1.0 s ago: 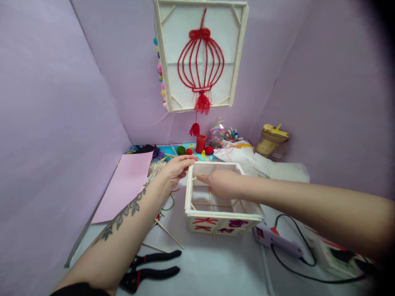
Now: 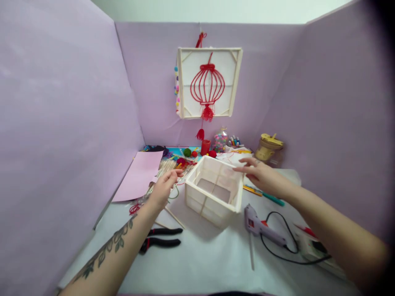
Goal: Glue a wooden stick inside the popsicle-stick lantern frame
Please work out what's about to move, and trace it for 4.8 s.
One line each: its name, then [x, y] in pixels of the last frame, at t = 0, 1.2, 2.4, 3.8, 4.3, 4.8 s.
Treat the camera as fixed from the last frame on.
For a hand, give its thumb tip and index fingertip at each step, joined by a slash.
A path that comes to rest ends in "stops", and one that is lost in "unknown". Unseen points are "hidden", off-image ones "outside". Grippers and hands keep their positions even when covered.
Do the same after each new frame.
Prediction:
open popsicle-stick lantern frame with Chinese characters: [214, 192] [211, 192] [209, 193] [221, 187] [217, 184] [219, 189]
left hand: [179, 172]/[182, 173] [200, 224]/[203, 213] [189, 216]/[197, 207] [197, 172]/[197, 164] [198, 173]/[201, 168] [198, 172]/[201, 168]
right hand: [248, 173]/[234, 172] [211, 210]/[207, 200] [232, 198]/[227, 185] unknown

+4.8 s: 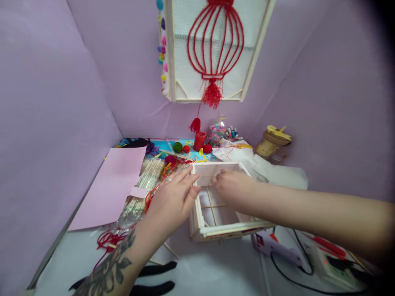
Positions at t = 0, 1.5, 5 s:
open popsicle-stick lantern frame with Chinese characters: [225, 206] [234, 213] hidden
left hand: [197, 186]/[199, 177] [194, 177]/[189, 174] unknown
right hand: [223, 190]/[216, 193] [254, 177]/[253, 173] unknown

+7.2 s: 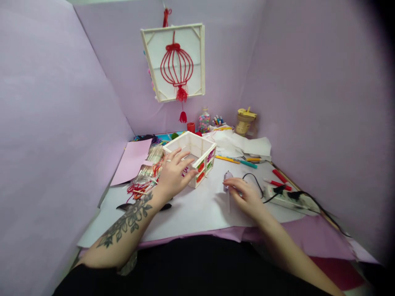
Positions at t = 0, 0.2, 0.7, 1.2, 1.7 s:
left hand: [193, 169]/[194, 161] [191, 165]/[193, 163] [174, 160]/[176, 156] [161, 164]/[163, 160] [170, 166]/[169, 164]
right hand: [230, 187]/[223, 186] [231, 191]/[223, 190] [222, 167]/[215, 159] [207, 156]/[204, 155] [195, 185]/[191, 184]

